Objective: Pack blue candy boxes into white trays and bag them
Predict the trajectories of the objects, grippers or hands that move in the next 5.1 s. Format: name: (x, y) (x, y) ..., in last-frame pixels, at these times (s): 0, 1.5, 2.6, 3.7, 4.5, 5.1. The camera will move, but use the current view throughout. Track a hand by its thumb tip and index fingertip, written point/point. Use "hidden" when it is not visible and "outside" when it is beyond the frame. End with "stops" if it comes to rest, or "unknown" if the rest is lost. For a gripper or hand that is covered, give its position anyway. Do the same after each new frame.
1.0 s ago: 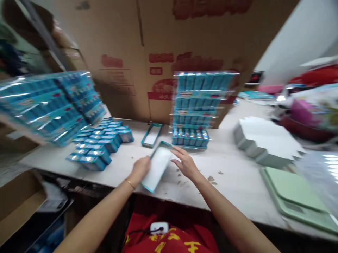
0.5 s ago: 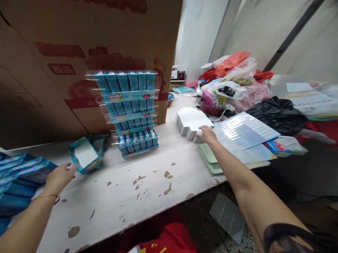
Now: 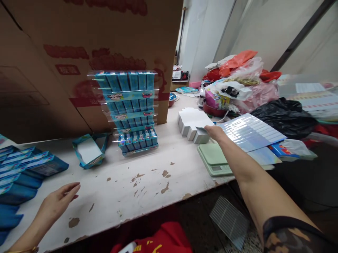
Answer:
white and teal foldable cardboard tray: (196, 119) (82, 244) (62, 244) (57, 236) (63, 233) (57, 239)
right hand: (206, 129)/(205, 129) (134, 221)/(126, 223) outside/(102, 239) (120, 212)/(108, 203) (119, 212)/(108, 203) (107, 226)/(103, 225)

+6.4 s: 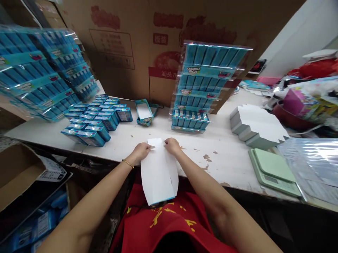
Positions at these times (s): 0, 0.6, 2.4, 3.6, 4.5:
white and teal foldable cardboard tray: (159, 173) (162, 175) (165, 148) (166, 152) (164, 157)
left hand: (150, 150)/(153, 149) (154, 150)/(154, 148) (162, 173)/(164, 159) (158, 144)/(157, 142) (154, 149)/(155, 150)
right hand: (166, 144)/(165, 145) (164, 148)/(160, 140) (181, 145)/(180, 143) (179, 142)/(176, 144) (171, 146)/(169, 147)

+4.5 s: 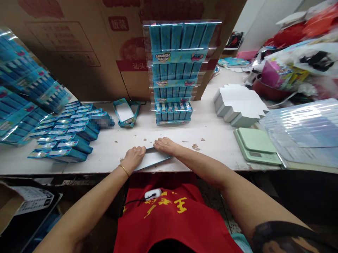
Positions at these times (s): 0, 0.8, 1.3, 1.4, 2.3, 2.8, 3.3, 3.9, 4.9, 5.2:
white and teal foldable cardboard tray: (152, 158) (125, 164) (116, 160) (116, 160) (114, 163) (106, 158) stops
pair of blue candy boxes: (102, 118) (102, 118) (101, 121) (104, 121) (114, 139) (108, 136) stops
pair of blue candy boxes: (75, 146) (75, 146) (75, 146) (75, 146) (75, 146) (75, 146) (73, 154) (77, 153) (110, 150) (110, 150)
pair of blue candy boxes: (68, 155) (68, 155) (68, 155) (68, 155) (68, 155) (68, 155) (68, 155) (68, 155) (57, 155) (50, 158)
left hand: (140, 152)/(142, 152) (115, 167)/(116, 162) (94, 165)/(89, 159) (99, 167)/(91, 159) (112, 167)/(110, 154) (64, 165)/(51, 164) (68, 166)/(56, 162) (81, 162)/(73, 151) (61, 162)/(50, 147) (53, 163)/(35, 150)
right hand: (158, 145)/(156, 146) (133, 140)/(129, 134) (101, 127)/(92, 113) (102, 125)/(90, 110) (112, 144)/(107, 128) (75, 150)/(72, 132) (79, 158)/(59, 149) (75, 162)/(64, 146) (71, 171)/(60, 153) (54, 156)/(66, 143)

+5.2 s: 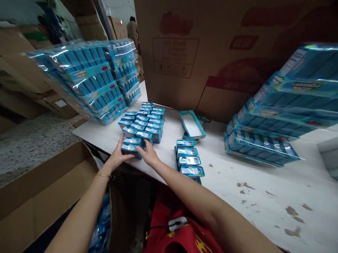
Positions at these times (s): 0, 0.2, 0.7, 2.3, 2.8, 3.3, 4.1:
white and teal foldable cardboard tray: (189, 167) (189, 167) (189, 167) (232, 196) (226, 195) (245, 201) (245, 201)
pair of blue candy boxes: (186, 148) (186, 148) (186, 148) (227, 163) (225, 161) (237, 169) (237, 169)
pair of blue candy boxes: (191, 166) (191, 166) (191, 166) (230, 185) (226, 180) (245, 195) (245, 195)
pair of blue candy boxes: (132, 146) (136, 152) (151, 191) (222, 206) (223, 204) (253, 228) (253, 228)
clear plastic bag: hidden hidden hidden outside hidden hidden (257, 222)
left hand: (135, 153)/(124, 135) (138, 161)/(130, 144) (160, 204)/(144, 171) (226, 175)/(223, 174) (225, 171)/(215, 163) outside/(324, 217) (253, 238)/(248, 214)
right hand: (137, 147)/(144, 137) (137, 158)/(145, 144) (154, 210)/(149, 179) outside unknown

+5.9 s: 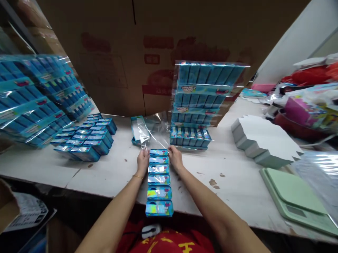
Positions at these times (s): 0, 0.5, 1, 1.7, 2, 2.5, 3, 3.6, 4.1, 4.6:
white and teal foldable cardboard tray: (160, 184) (154, 207) (151, 205) (154, 202) (154, 203) (153, 202) (153, 199) (152, 196) (152, 202) (153, 188)
pair of blue candy boxes: (158, 157) (149, 170) (149, 170) (153, 169) (153, 170) (153, 169) (154, 167) (154, 166) (154, 170) (154, 162)
pair of blue candy boxes: (158, 175) (152, 195) (150, 194) (153, 192) (153, 193) (153, 192) (153, 189) (153, 187) (153, 193) (153, 180)
pair of blue candy boxes: (159, 201) (156, 230) (151, 230) (153, 226) (153, 228) (152, 227) (151, 222) (151, 219) (150, 227) (152, 209)
clear plastic bag: (156, 134) (147, 150) (151, 152) (155, 150) (154, 150) (154, 149) (156, 150) (155, 155) (155, 180) (155, 184)
right hand: (168, 150)/(167, 150) (161, 166)/(161, 164) (165, 171)/(168, 160) (166, 162)/(165, 165) (167, 160)/(165, 162) (166, 162)/(166, 165) (168, 175)/(167, 174) (169, 173)/(170, 174) (172, 212)/(173, 216) (175, 220)/(178, 224)

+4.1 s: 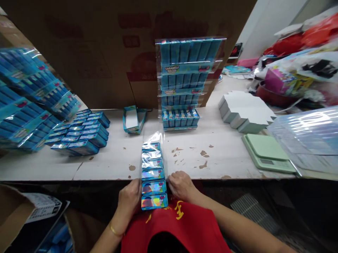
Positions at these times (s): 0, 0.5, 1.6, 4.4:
white and teal foldable cardboard tray: (153, 177) (153, 166) (150, 164) (154, 134)
pair of blue candy boxes: (151, 151) (149, 144) (148, 142) (173, 118)
pair of blue candy boxes: (153, 169) (151, 159) (148, 157) (154, 123)
pair of blue candy boxes: (154, 195) (154, 180) (150, 175) (134, 126)
clear plastic bag: (153, 159) (153, 161) (150, 163) (153, 127)
left hand: (140, 183)/(140, 187) (139, 190)/(138, 187) (141, 189)/(142, 194) (123, 116)/(121, 119)
right hand: (170, 180)/(172, 183) (172, 183)/(175, 186) (152, 199)/(149, 203) (180, 107)/(182, 111)

